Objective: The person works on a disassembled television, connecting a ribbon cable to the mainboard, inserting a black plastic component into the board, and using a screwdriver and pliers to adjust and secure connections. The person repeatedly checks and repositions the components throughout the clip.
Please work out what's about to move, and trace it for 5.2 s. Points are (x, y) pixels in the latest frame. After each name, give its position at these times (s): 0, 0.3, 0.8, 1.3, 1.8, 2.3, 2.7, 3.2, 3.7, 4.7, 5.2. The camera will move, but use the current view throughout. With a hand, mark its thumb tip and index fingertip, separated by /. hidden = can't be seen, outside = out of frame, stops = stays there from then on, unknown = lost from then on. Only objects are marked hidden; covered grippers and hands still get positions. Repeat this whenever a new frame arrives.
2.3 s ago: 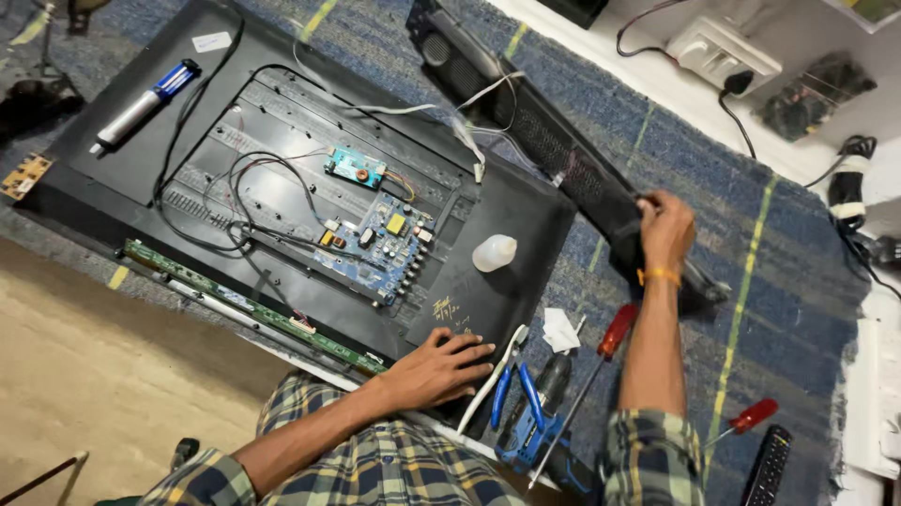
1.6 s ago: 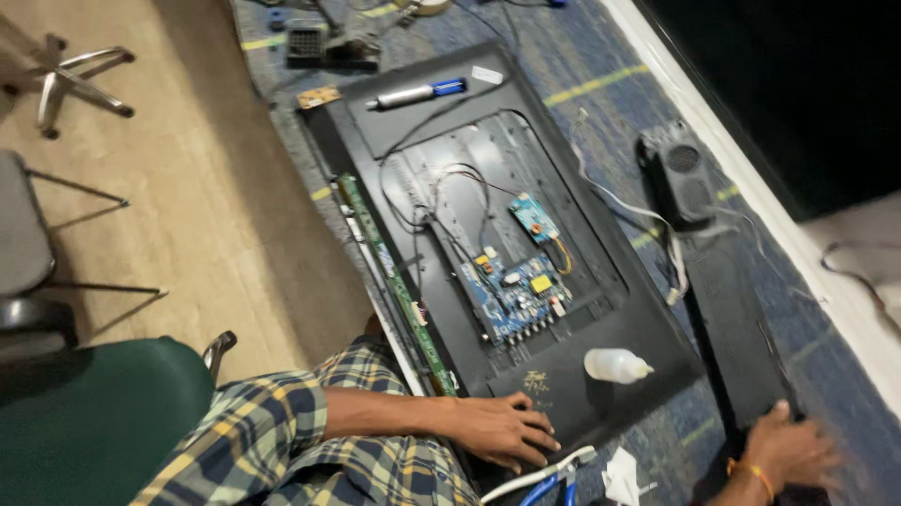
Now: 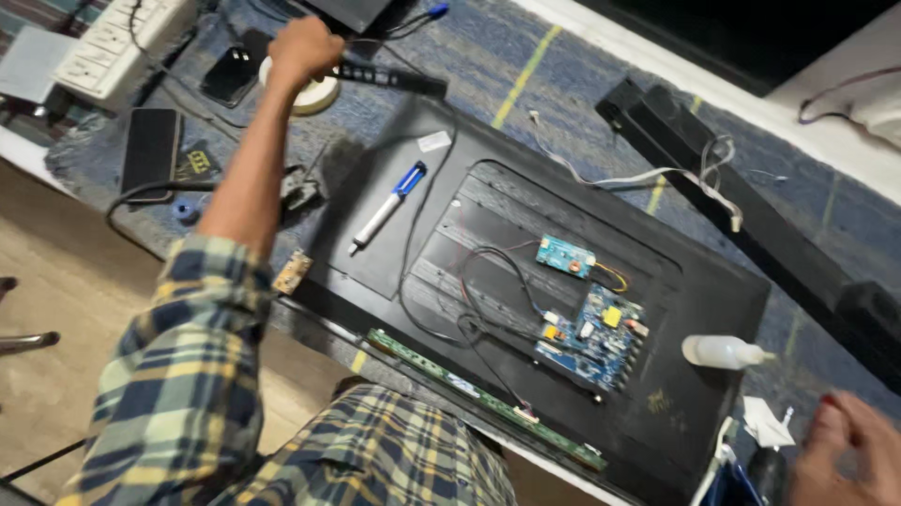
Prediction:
black plastic strip with port holes: (383, 77) (531, 202) outside outside outside (761, 469) (786, 472) (821, 469) (827, 459) (840, 423) (869, 444)
left hand: (343, 38)/(330, 50) (477, 167)/(470, 177) (706, 480)/(711, 448) (705, 482)/(693, 474) outside outside outside outside outside outside outside/(865, 499)
right hand: (818, 390)/(833, 383) (718, 389)/(735, 363) outside outside/(744, 504) outside outside/(762, 479) (770, 470)/(772, 447) (786, 477)/(788, 445) (800, 471)/(801, 439) (860, 474)/(849, 453) (895, 481)/(876, 463)

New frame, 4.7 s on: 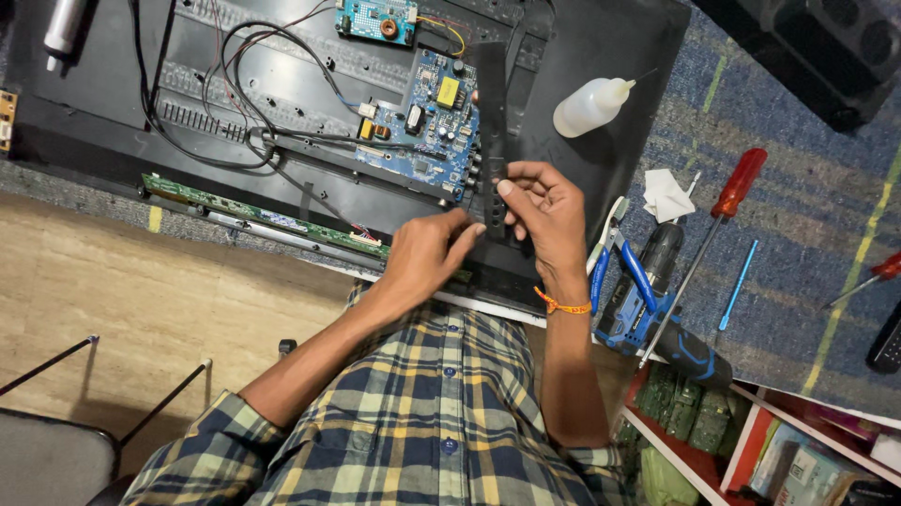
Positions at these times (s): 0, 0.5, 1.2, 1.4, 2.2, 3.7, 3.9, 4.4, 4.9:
black plastic strip with port holes: (493, 143) (511, 155) (484, 185) (475, 194) (542, 159) (527, 108) (529, 100) (533, 79) (538, 80)
left hand: (481, 227)/(471, 228) (485, 216)/(478, 199) (437, 127)/(434, 141) (450, 106)/(448, 118) (502, 238)/(497, 186) (490, 23)/(485, 22) (467, 79)/(467, 73) (485, 174)/(487, 150) (508, 177)/(495, 145)
right hand: (504, 185)/(507, 171) (524, 182)/(523, 173) (542, 214)/(561, 188) (501, 243)/(494, 224) (541, 195)/(535, 190) (502, 187)/(520, 165) (496, 185)/(519, 160) (523, 152)/(523, 129) (528, 152)/(522, 128)

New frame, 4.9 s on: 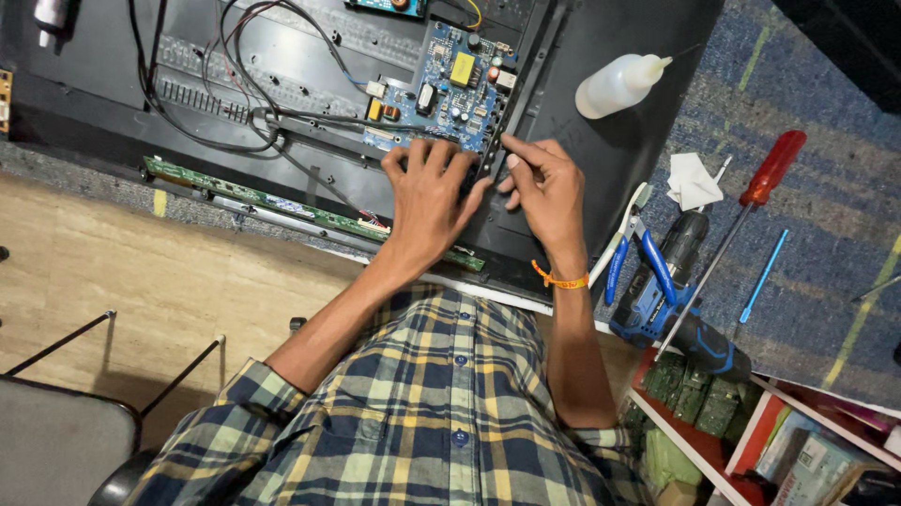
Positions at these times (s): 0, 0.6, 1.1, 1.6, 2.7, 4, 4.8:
left hand: (486, 185)/(473, 155) (490, 185)/(471, 152) (489, 181)/(470, 147) (473, 190)/(469, 156) (489, 114)/(495, 84) (495, 70)/(505, 43) (492, 69)/(499, 45)
right hand: (508, 159)/(504, 136) (499, 147)/(513, 121) (502, 151)/(511, 118) (508, 139)/(517, 116) (508, 136)/(517, 111) (498, 151)/(501, 115) (486, 145)/(505, 113)

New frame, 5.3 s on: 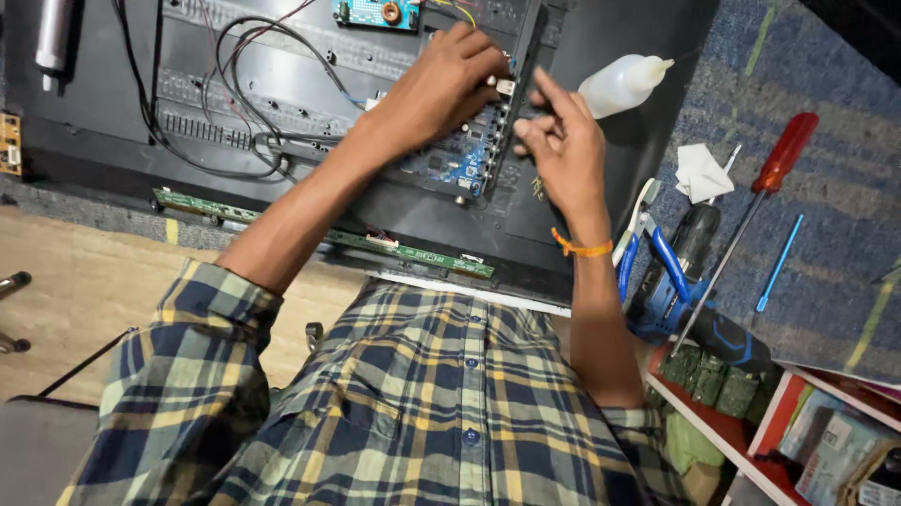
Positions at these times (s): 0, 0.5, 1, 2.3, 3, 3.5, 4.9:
left hand: (494, 96)/(500, 75) (493, 102)/(509, 84) (487, 99)/(491, 91) (485, 83)/(492, 75) (497, 84)/(502, 75) (500, 96)/(505, 79) (520, 257)/(509, 218)
right hand: (510, 134)/(532, 73) (507, 117)/(524, 61) (498, 109)/(505, 61) (515, 71)/(525, 83) (542, 140)/(538, 127) (491, 125)/(535, 84) (525, 62)/(555, 28)

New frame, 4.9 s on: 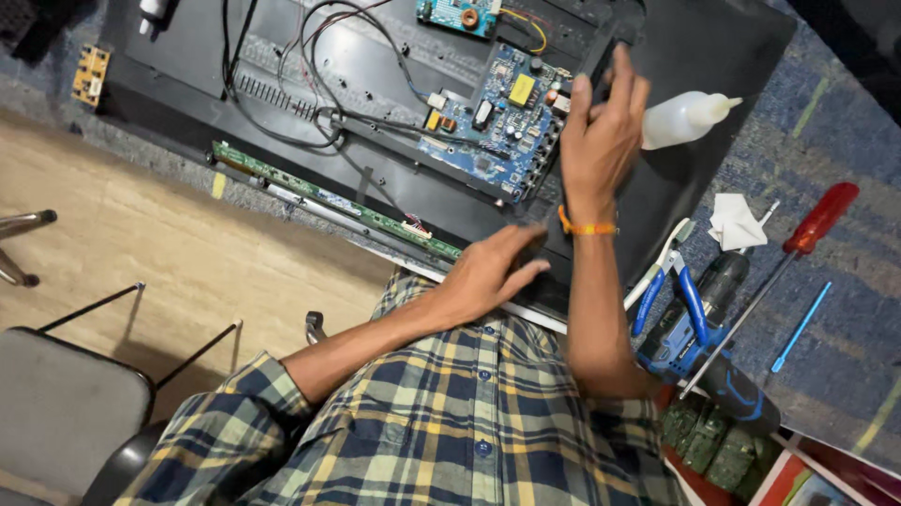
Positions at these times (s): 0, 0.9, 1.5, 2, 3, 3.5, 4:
black plastic strip with port holes: (566, 129) (580, 119) (579, 110) (578, 117) (576, 116) (576, 102) (574, 105)
left hand: (544, 266)/(540, 226) (562, 237)/(545, 180) (548, 226)/(539, 178) (538, 216)/(527, 188) (537, 191)/(528, 162) (540, 189)/(528, 156) (576, 150)/(569, 90)
right hand: (582, 81)/(616, 54) (608, 52)/(633, 16) (607, 44)/(631, 10) (626, 35)/(631, 12) (605, 81)/(625, 36) (581, 103)/(597, 53) (588, 100)/(588, 78)

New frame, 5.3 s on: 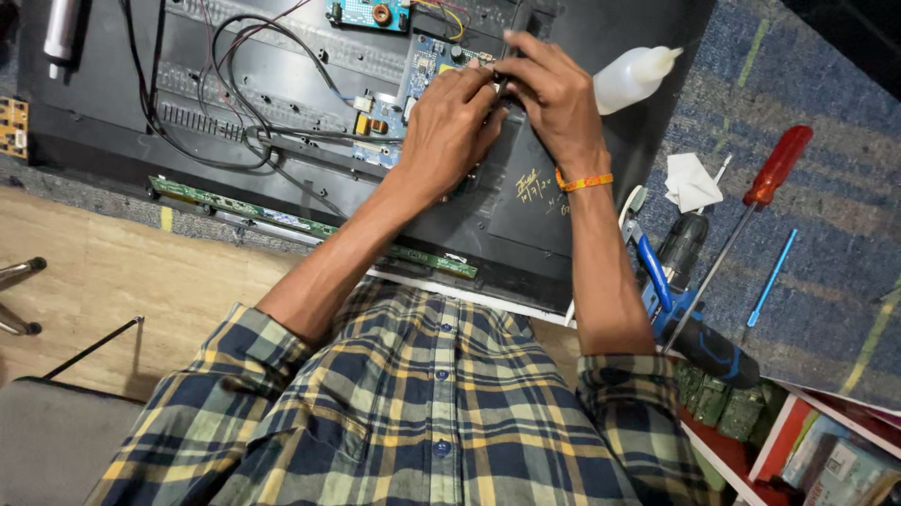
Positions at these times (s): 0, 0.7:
black plastic strip with port holes: (503, 98) (505, 80)
right hand: (507, 88)/(502, 59) (519, 65)/(507, 55)

